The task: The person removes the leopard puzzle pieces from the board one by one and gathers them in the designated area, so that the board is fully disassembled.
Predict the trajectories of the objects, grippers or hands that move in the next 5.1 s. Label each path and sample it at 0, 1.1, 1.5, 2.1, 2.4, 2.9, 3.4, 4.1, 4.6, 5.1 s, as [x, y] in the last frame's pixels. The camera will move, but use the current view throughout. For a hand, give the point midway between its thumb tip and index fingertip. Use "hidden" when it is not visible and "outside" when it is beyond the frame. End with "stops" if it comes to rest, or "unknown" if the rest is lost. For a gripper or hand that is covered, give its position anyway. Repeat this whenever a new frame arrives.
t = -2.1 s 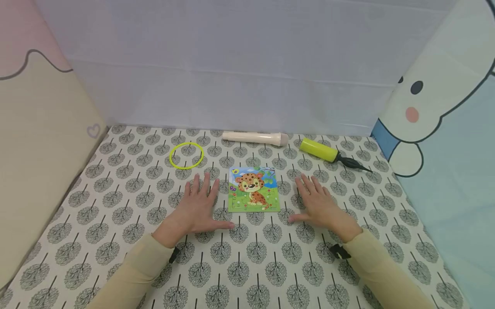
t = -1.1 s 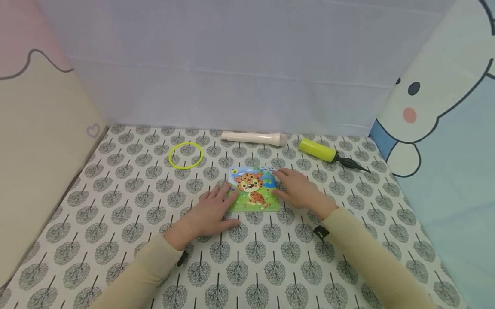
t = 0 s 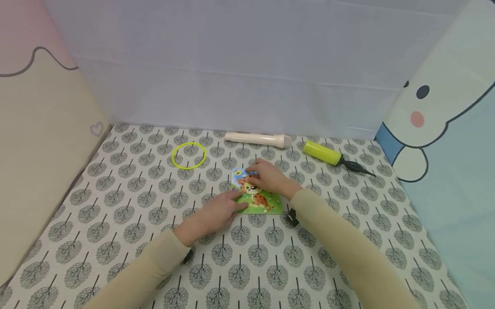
leopard puzzle piece with bee and ear: [241, 179] [241, 177] [241, 177] [241, 177] [244, 176] [261, 173] [283, 176] [285, 179] [285, 179] hidden
right hand: [244, 176] [238, 177] [238, 176] [238, 173] [240, 171] [258, 165] [281, 168] [283, 171] [280, 170] [260, 173]

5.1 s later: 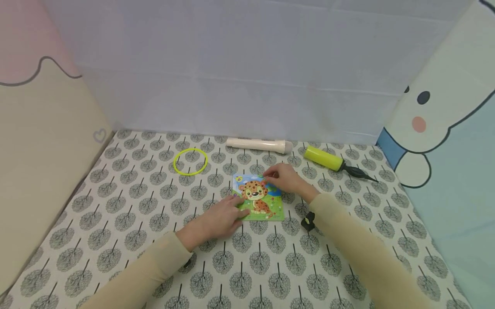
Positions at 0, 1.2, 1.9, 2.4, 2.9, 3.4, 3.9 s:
right hand: [262, 178] [249, 179] stops

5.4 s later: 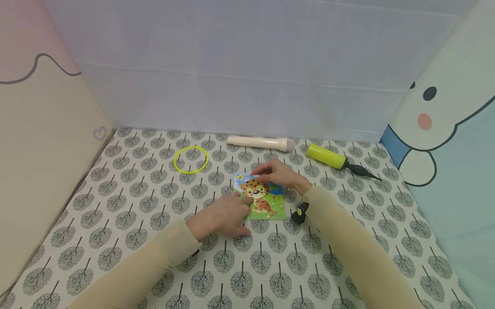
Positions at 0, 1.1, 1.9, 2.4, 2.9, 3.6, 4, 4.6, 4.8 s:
leopard puzzle piece with spotted forehead: [258, 184] [257, 183] [257, 183] [257, 183] [257, 180] [273, 176] [294, 179] [305, 181] [305, 182]
right hand: [253, 178] [253, 179] [253, 180] [253, 180] [254, 174] [270, 169] [292, 172] [303, 175] [303, 177]

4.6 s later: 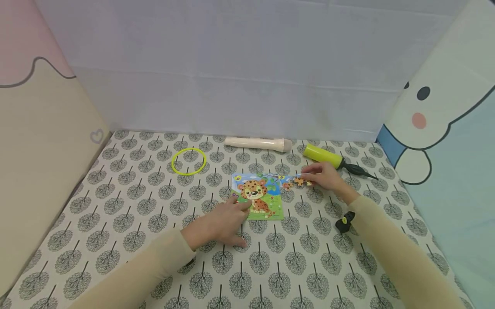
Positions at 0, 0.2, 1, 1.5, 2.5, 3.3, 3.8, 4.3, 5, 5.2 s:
leopard puzzle piece with sky and tree: [271, 185] [271, 185] [271, 185] [271, 185] [269, 184] [269, 183] [270, 181] [276, 180] [317, 182] [320, 183]
right hand: [300, 175] [300, 177] [299, 178] [289, 175] [261, 182] [260, 180] [262, 179] [269, 173] [312, 172] [315, 174]

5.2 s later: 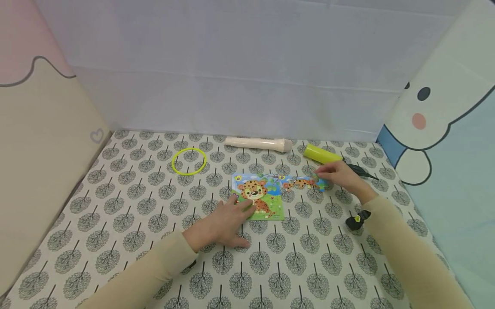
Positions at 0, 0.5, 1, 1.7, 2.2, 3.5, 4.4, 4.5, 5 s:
leopard puzzle piece with cheek and grass: [242, 196] [242, 196] [242, 196] [242, 196] [242, 196] [244, 195] [251, 191] [256, 191] [283, 193]
right hand: [316, 174] [317, 175] [317, 175] [291, 174] [256, 183] [238, 193] [244, 182] [249, 182] [279, 186]

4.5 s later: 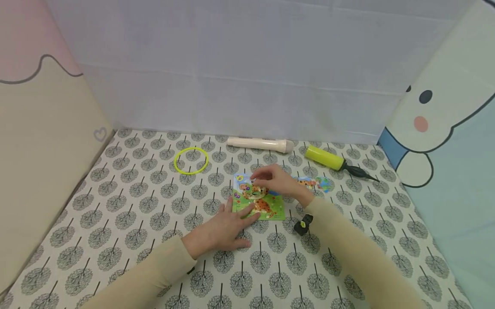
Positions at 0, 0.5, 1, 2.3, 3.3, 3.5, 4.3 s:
leopard puzzle piece with cheek and grass: [258, 191] [284, 193] [291, 197] [292, 198] hidden hidden hidden
right hand: [250, 181] [281, 186] [289, 192] [284, 192] [256, 193] stops

